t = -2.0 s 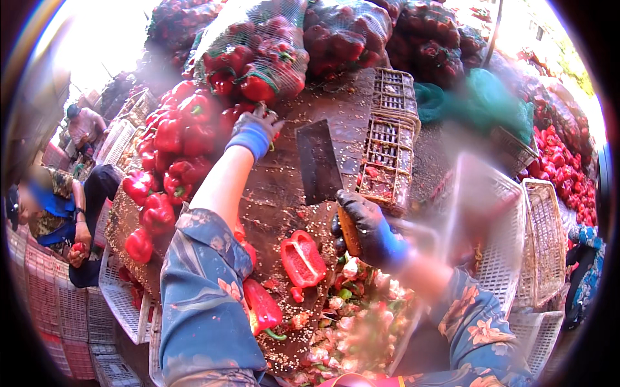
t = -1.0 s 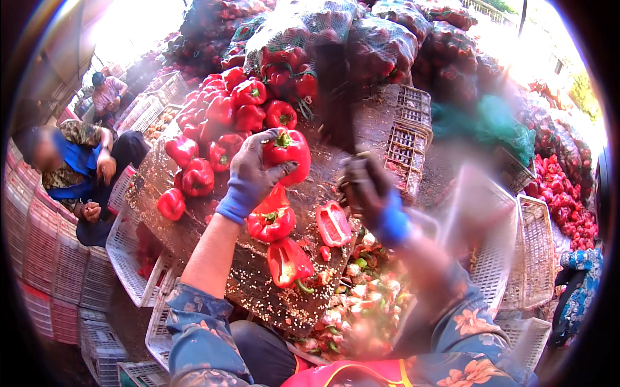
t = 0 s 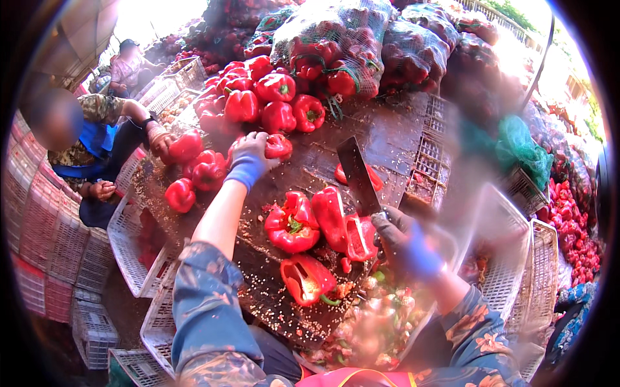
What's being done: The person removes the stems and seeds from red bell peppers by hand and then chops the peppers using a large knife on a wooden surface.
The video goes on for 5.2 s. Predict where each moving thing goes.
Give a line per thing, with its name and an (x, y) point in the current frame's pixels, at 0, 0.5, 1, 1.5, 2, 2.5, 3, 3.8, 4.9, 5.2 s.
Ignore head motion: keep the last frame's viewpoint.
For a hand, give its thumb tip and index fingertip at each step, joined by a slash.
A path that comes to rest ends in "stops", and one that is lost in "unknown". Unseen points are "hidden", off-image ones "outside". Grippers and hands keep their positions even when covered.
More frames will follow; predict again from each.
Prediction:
large cleaver: (360, 180) (314, 180) (326, 206) (335, 232) (367, 269) (382, 276) (365, 255) (312, 280) (333, 229) (326, 245)
red bell pepper: (271, 147) (287, 180) (273, 217) stops
long red bell pepper: hidden (230, 156) (239, 145) (251, 207) (265, 233) (266, 259) (344, 240) (294, 286) (255, 272) (255, 272)
plump red bell pepper: (208, 170) (208, 170) (208, 170) (208, 170) (208, 170) (208, 170) (208, 170) (208, 170) (231, 186) (229, 180)
left hand: (271, 161)/(262, 138) (266, 192)/(250, 147) (258, 152)/(241, 145) (247, 202)/(238, 192) (277, 237)/(244, 210) (272, 287)/(251, 232) (255, 203)/(223, 174) (218, 200)/(210, 194) (246, 205)/(219, 183) (239, 192)/(209, 166)
right hand: (374, 219)/(365, 219) (350, 226)/(342, 223) (353, 253)/(346, 243) (359, 279)/(351, 270) (381, 324)/(371, 301) (413, 329)/(399, 314) (377, 285)/(371, 281) (342, 341)/(334, 316) (352, 285)/(343, 270) (347, 297)/(340, 278)

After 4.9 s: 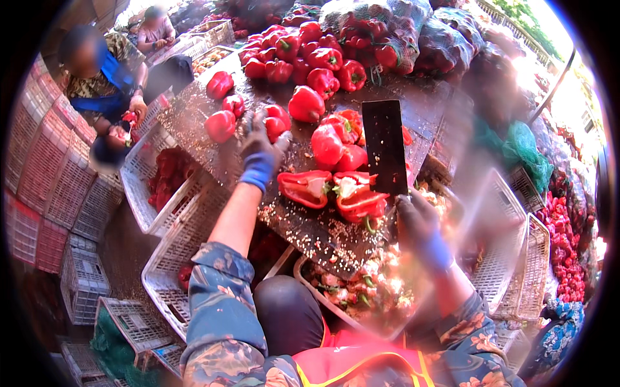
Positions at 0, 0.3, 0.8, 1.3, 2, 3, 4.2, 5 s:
large cleaver: (386, 151) (378, 164) (487, 192) (454, 208) (424, 220) (423, 216) (395, 215) (433, 201)
plump red bell pepper: (275, 123) (270, 120) (379, 196) (394, 249) stops
small red bell pepper: (221, 126) (221, 126) (221, 126) (221, 126) (258, 141) (411, 209) stops
red bell pepper: (306, 104) (306, 104) (306, 104) (306, 104) (306, 104) (306, 104) (369, 228) (381, 283)
left hand: (289, 140)/(265, 118) (280, 130)/(254, 104) (392, 235)/(380, 167) (314, 187)/(291, 151) (268, 141)/(254, 123) (299, 117)/(280, 91) (371, 226)/(364, 194) (316, 95)/(309, 64)
right hand: (399, 200)/(387, 192) (395, 209)/(385, 198) (492, 267)/(480, 254) (422, 287)/(417, 285) (419, 274)/(417, 262) (433, 262)/(428, 250) (413, 256)/(400, 255) (456, 241)/(442, 236)

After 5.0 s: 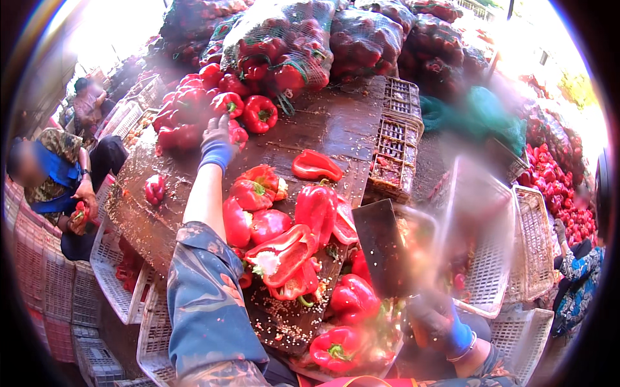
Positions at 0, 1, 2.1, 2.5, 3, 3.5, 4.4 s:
large cleaver: (383, 250) (302, 271) (344, 156) stops
red bell pepper: (232, 134) (262, 309) (357, 328) (367, 328) (403, 311) (407, 326) outside
left hand: (240, 145)/(223, 113) (245, 308)/(244, 278) (351, 322)/(348, 295) (359, 330)/(348, 311) (389, 329)/(390, 302) (374, 318)/(374, 303) (354, 359)/(333, 344)
right hand: (413, 303)/(399, 292) (333, 329)/(326, 319) (358, 297)/(355, 270) (364, 356)/(368, 286) (398, 301)/(391, 292) (393, 313)/(391, 305) outside/(250, 340)

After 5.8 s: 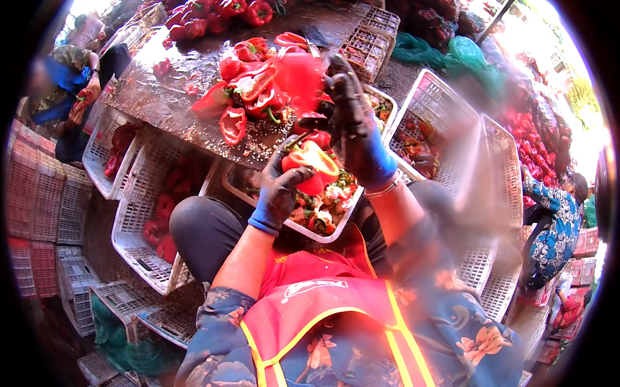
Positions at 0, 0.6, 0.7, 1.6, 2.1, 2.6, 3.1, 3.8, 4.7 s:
red bell pepper: (310, 166) (322, 160) (319, 161) (325, 178) (332, 181) (216, 129) hidden hidden hidden
red pepper half with seeds: (254, 81) (254, 81) (254, 81) (254, 81) (254, 81) (254, 81) (254, 81) (258, 82) (291, 89)
left hand: (302, 173)/(297, 141) (323, 175)/(302, 137) (323, 180)/(300, 143) (318, 182)/(308, 174) (323, 181)/(308, 163) (279, 154)/(295, 147) (305, 170)/(315, 158) (249, 140)/(240, 125) (281, 111)/(274, 84)
right hand: (351, 85)/(337, 69) (332, 169)/(332, 138) (331, 177)/(330, 141) (322, 199)/(323, 160) (345, 191)/(338, 159) (312, 134)/(321, 92) (308, 178)/(307, 171) (271, 104)/(273, 77) (302, 80)/(301, 63)

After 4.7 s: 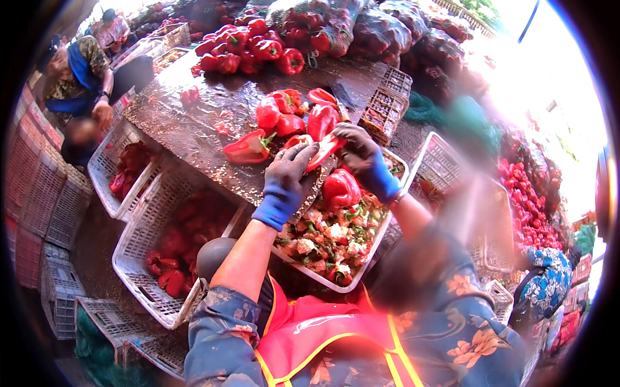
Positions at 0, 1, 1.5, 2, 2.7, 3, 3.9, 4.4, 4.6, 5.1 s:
long red bell pepper: (247, 148) (247, 148) (244, 145) (253, 148) (330, 215) (326, 221) (335, 215) (219, 141) (207, 209) hidden
red pepper half with curved stem: (301, 157) (301, 157) (301, 157) (301, 157) (301, 157) (301, 157) (301, 157) (301, 158) (302, 152) (330, 180)
red pepper half with seeds: (325, 150) (356, 197) (188, 239) hidden hidden hidden hidden hidden hidden hidden
left hand: (316, 171)/(314, 144) (340, 221)/(334, 210) (274, 148)/(249, 138) (257, 153)/(246, 143) (340, 239)/(340, 219) (324, 199)/(325, 194) (292, 176)/(305, 179) (302, 182)/(295, 151) (296, 172)/(293, 145) (318, 204)/(325, 183)
right hand: (341, 146)/(341, 129) (359, 193)/(355, 175) (359, 145)/(353, 128) (346, 170)/(334, 158) (327, 214)/(314, 198) (331, 206)/(318, 191) (355, 203)/(340, 187) (325, 139)/(317, 108) (344, 158)/(340, 141) (326, 193)/(325, 160)

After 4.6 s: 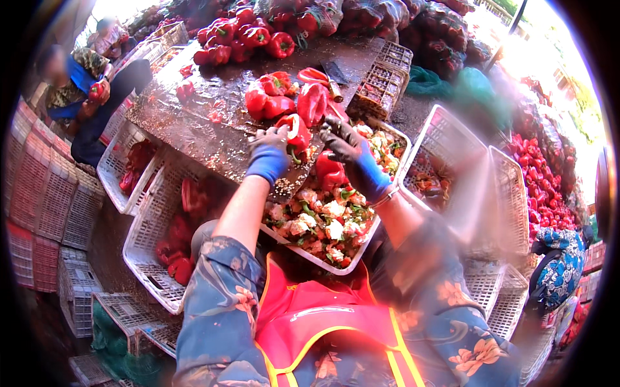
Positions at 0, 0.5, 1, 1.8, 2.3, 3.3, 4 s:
plump red bell pepper: (330, 171) hidden hidden hidden hidden (328, 159) (340, 175)
red pepper half with curved stem: (294, 133) (319, 158) (324, 168) (315, 185) (203, 151) hidden hidden
left hand: (288, 153)/(283, 127) (308, 184)/(314, 161) (324, 179)/(321, 149) (293, 146)/(297, 140) (303, 162)/(296, 145) (285, 173)/(274, 154) (333, 200)/(332, 156)
right hand: (325, 133)/(324, 116) (309, 171)/(309, 138) (320, 155)/(318, 144) (332, 154)/(326, 147) (283, 146)/(296, 110) (326, 173)/(334, 139) (344, 170)/(354, 154)

